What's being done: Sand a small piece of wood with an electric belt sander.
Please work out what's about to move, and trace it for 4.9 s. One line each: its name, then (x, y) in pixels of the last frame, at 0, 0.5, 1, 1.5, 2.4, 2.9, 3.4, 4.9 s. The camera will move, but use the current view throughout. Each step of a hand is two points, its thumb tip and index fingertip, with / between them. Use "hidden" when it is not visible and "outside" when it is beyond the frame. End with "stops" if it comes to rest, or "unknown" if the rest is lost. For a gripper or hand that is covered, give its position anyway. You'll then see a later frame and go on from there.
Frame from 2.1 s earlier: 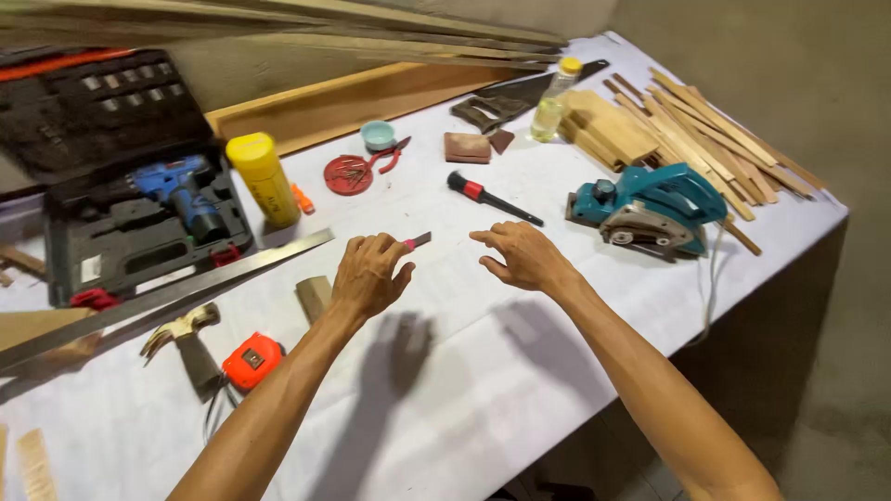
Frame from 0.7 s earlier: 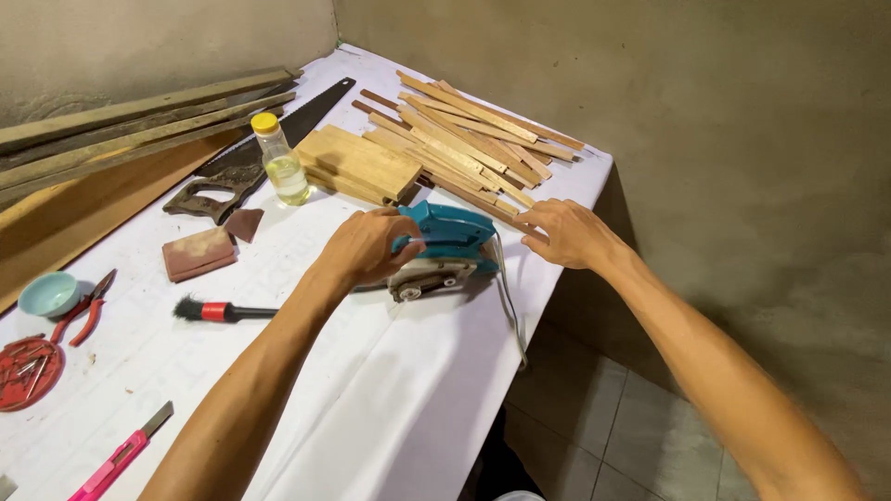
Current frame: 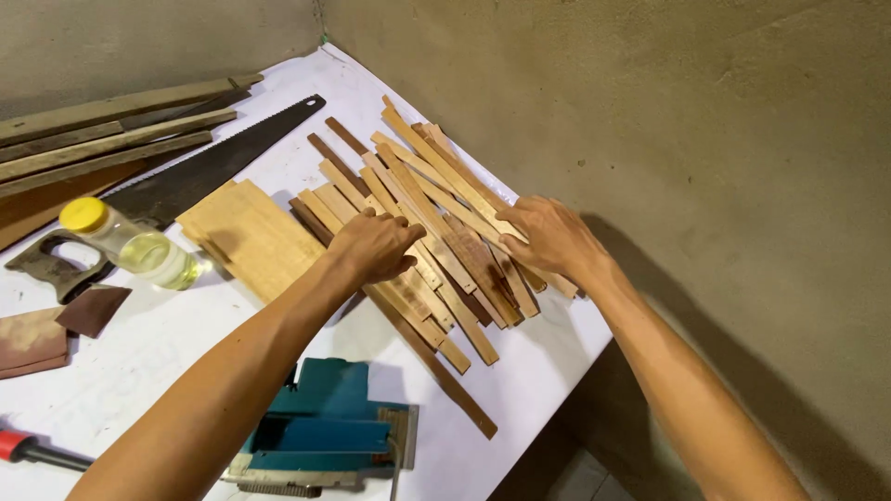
thin wooden strip: (471, 217) (462, 199) (466, 196) (478, 187) (218, 364) outside outside outside
left hand: (410, 258)/(405, 242) (442, 202)/(441, 196) (437, 192)/(446, 183) (436, 181)/(414, 184) (192, 394)/(159, 377) outside outside outside
right hand: (505, 240)/(502, 218) (480, 233)/(487, 216) (483, 216)/(494, 206) (501, 200)/(515, 190) (279, 346)/(289, 310) outside outside outside

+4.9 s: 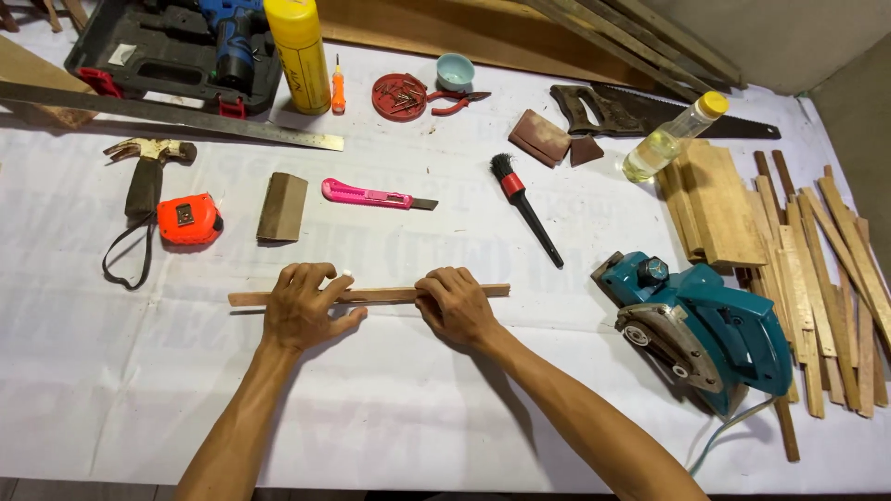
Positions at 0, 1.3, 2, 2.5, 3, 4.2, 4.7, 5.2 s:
thin wooden strip: (370, 295) (354, 258) (358, 293) (357, 270) (360, 264) (365, 272) stops
left hand: (361, 309)/(347, 283) (335, 242)/(305, 263) (321, 305)/(307, 290) (320, 280)/(308, 268) (321, 270)/(308, 253) (185, 245)/(153, 174) (191, 258)/(173, 199) (160, 249)/(175, 221)
right hand: (419, 301)/(420, 287) (443, 284)/(429, 262) (377, 296)/(381, 279) (350, 251)/(358, 250) (347, 247)/(345, 225) (222, 216)/(201, 183) (201, 210)/(195, 197) (202, 221)/(221, 219)

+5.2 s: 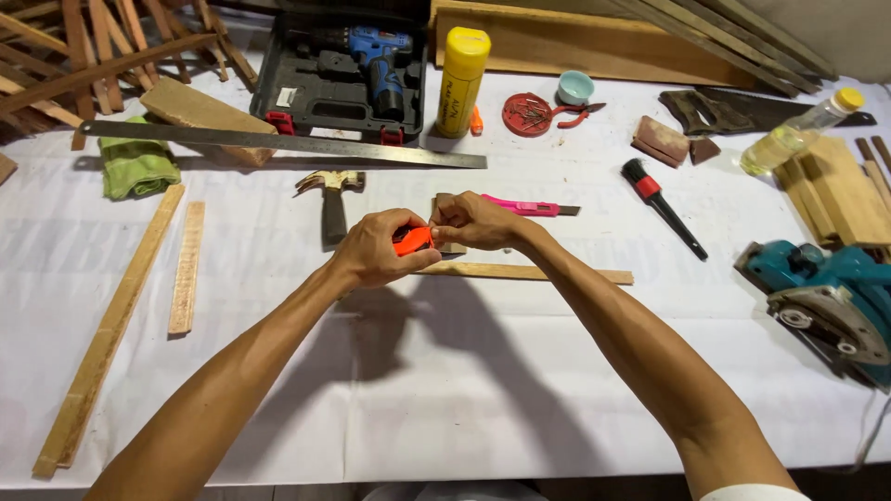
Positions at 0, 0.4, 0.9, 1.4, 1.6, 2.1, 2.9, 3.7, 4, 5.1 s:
orange tape measure: (412, 241) (545, 251) (554, 267) (524, 261) (525, 261) (523, 265) (522, 262) (525, 254) (519, 257) (521, 262)
left hand: (434, 258)/(424, 236) (571, 271)/(559, 252) (586, 276)/(566, 270) (555, 266)/(530, 262) (555, 267)/(532, 265) (548, 271)/(528, 272) (559, 254)/(533, 267) (567, 263)/(536, 257) (539, 280)/(534, 245) (528, 279)/(519, 257)
right hand: (433, 236)/(438, 234) (566, 256)/(565, 262) (640, 271)/(640, 276) (635, 267)/(645, 272) (629, 266)/(633, 265) (630, 266)/(633, 264) (628, 271)/(631, 269) (626, 281)/(634, 269) (597, 264)/(608, 254) (578, 234)/(575, 230)

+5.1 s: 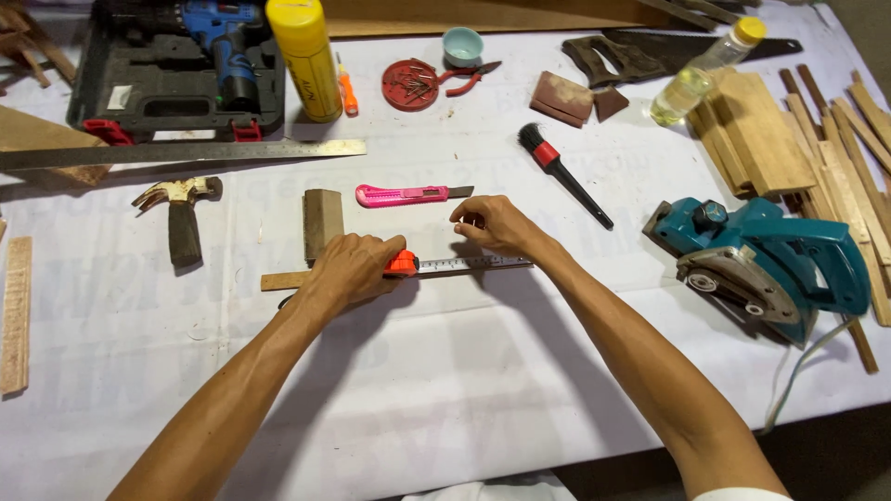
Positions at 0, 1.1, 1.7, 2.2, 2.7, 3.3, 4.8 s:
orange tape measure: (400, 263) (399, 258) (401, 258) (402, 259) (392, 262) (353, 244) (365, 247)
small white chalk piece: hidden hidden (502, 267) (500, 280) (499, 292) stops
left hand: (397, 286)/(385, 262) (395, 286)/(389, 257) (397, 286)/(388, 260) (397, 286)/(387, 259) (392, 279)/(380, 259) (385, 269)/(347, 240) (380, 249)/(370, 256)
right hand: (456, 228)/(456, 222) (506, 271)/(507, 263) (502, 270)/(508, 269) (506, 280)/(512, 284) (518, 253)/(515, 250) (517, 222)/(519, 225) (521, 177)/(511, 183)

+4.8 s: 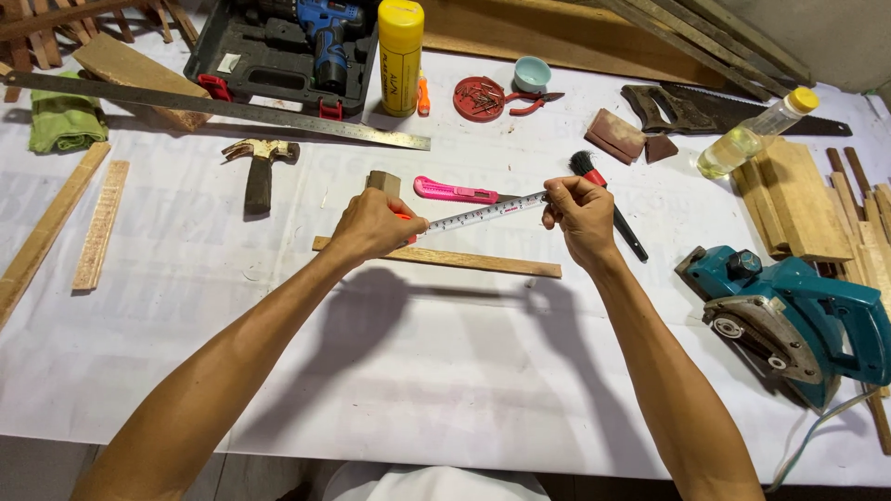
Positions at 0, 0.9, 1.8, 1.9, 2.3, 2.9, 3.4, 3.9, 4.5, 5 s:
orange tape measure: (405, 227) (393, 224) (315, 200) (316, 204) (328, 211) (311, 192) stops
long steel ruler: (220, 109) (220, 109) (220, 109) (220, 109) (220, 109) (220, 109) (240, 122) (222, 118) (250, 212) (397, 297)
left hand: (421, 227)/(411, 234) (415, 230)/(403, 232) (327, 220)/(314, 186) (325, 225)/(316, 186) (337, 229)/(332, 207) (277, 176)/(270, 139) (249, 131)/(251, 113) (225, 118)/(235, 112) (288, 226)/(289, 201) (455, 260)/(441, 248)
right hand: (554, 182)/(544, 187) (414, 227)/(407, 220) (336, 211)/(318, 173) (343, 223)/(325, 183) (343, 230)/(334, 196) (318, 193)/(291, 147) (311, 138)/(306, 128) (313, 128)/(297, 121) (365, 191)/(362, 168) (461, 265)/(457, 240)

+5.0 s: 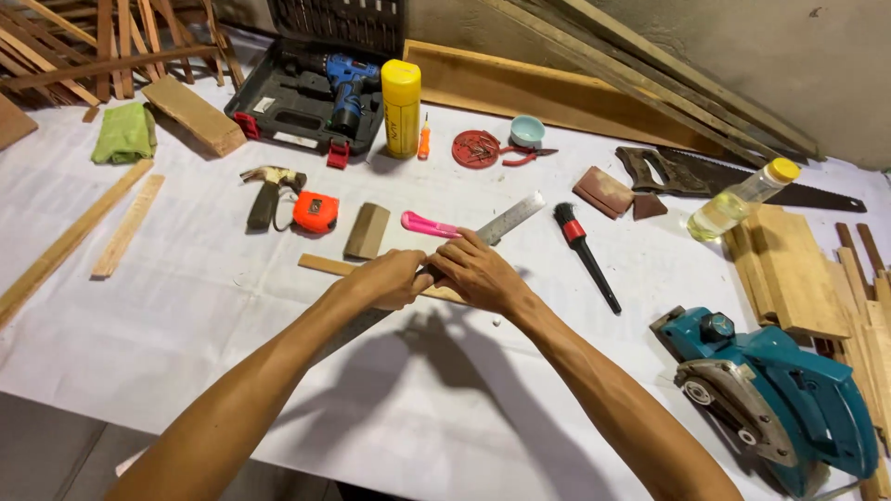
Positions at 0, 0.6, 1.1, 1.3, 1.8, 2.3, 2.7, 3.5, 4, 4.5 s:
long steel ruler: (376, 312) (436, 363) (455, 375) (456, 374) (457, 375) (463, 376) stops
small white chalk piece: (496, 321) (496, 321) (491, 307) (490, 304) (494, 302) (496, 296) (494, 295) (493, 301) (493, 297) (496, 289)
left hand: (429, 278)/(419, 268) (469, 311)/(460, 308) (476, 311)/(466, 314) (477, 310)/(467, 310) (473, 310)/(462, 283) (472, 311)/(463, 279) (477, 314)/(470, 278) stops
right hand: (434, 283)/(430, 258) (502, 319)/(500, 307) (490, 316)/(486, 303) (488, 309)/(494, 303) (493, 303)/(501, 303) (498, 297)/(497, 293) (499, 295)/(497, 291) (492, 305)/(493, 299) (493, 296)/(497, 295) (496, 290)/(500, 290)

